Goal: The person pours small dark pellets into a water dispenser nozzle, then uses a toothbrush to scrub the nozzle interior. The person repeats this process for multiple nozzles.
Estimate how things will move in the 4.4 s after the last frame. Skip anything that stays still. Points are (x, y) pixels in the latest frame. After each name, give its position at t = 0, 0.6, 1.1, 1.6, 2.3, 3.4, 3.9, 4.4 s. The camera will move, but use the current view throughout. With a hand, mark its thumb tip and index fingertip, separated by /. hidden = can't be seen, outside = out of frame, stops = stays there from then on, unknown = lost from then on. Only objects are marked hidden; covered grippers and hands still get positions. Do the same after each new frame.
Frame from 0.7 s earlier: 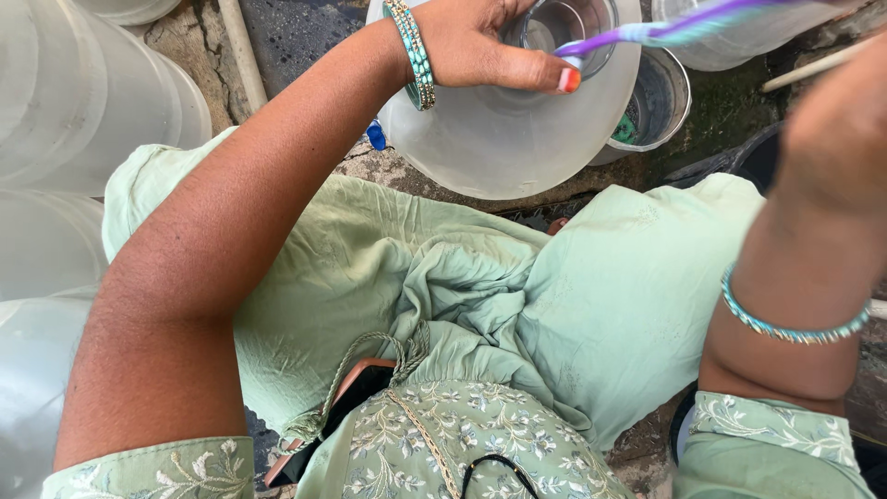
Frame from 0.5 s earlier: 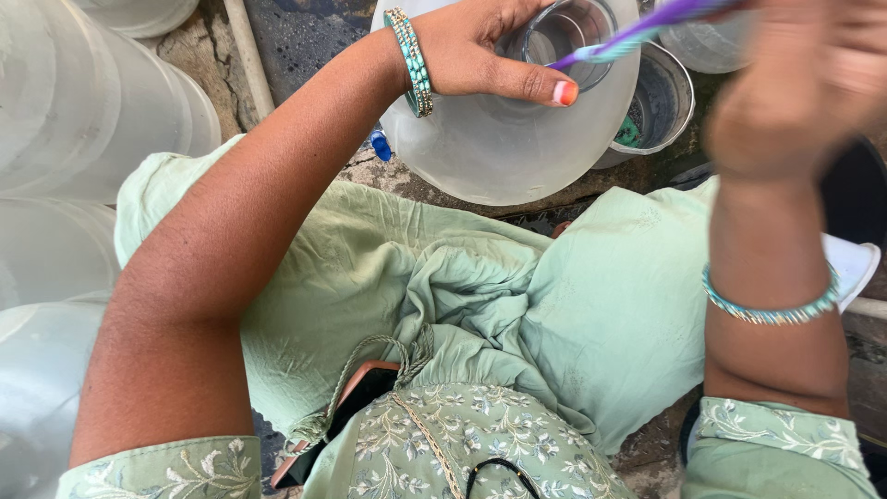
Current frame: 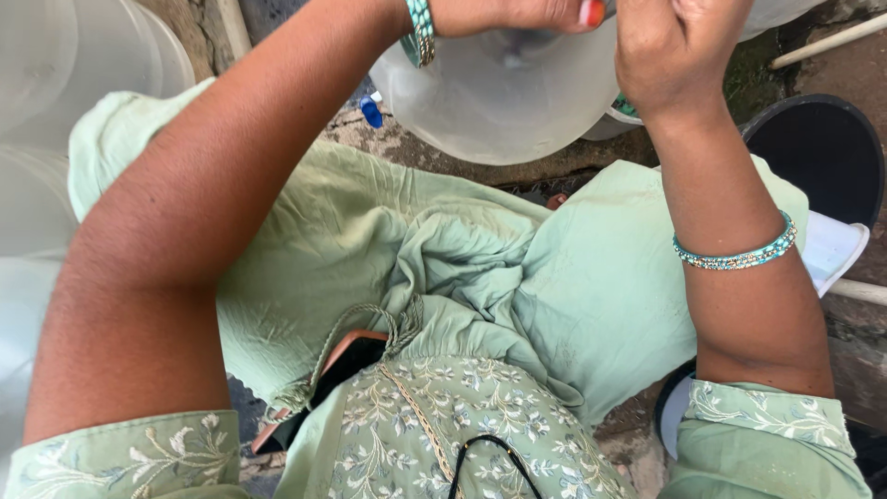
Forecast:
translucent water dispenser jar with blue tap: (505, 59) (496, 63) (509, 45) (501, 33) (506, 15) (507, 29) (500, 36) (494, 42)
right hand: outside/(622, 11) outside outside outside outside outside outside outside

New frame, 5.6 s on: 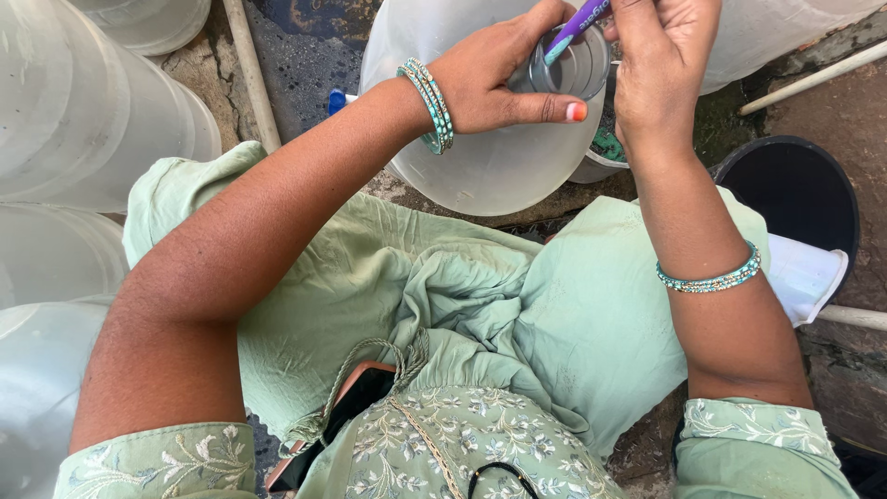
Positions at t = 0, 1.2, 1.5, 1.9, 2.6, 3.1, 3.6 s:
purple and teal toothbrush: (582, 19) (589, 28) (635, 42) (584, 60) (585, 59) (582, 61) (574, 70)
left hand: (568, 120)/(582, 9) (551, 109)/(561, 30) (556, 115)/(569, 30) (557, 121)/(580, 14) (564, 122)/(574, 39) (559, 122)/(572, 39) (554, 123)/(567, 38)
right hand: outside/(606, 19) outside/(625, 17) outside/(707, 2) (627, 16)/(597, 55) (624, 27)/(588, 59) (615, 33)/(583, 62) (589, 49)/(575, 66)

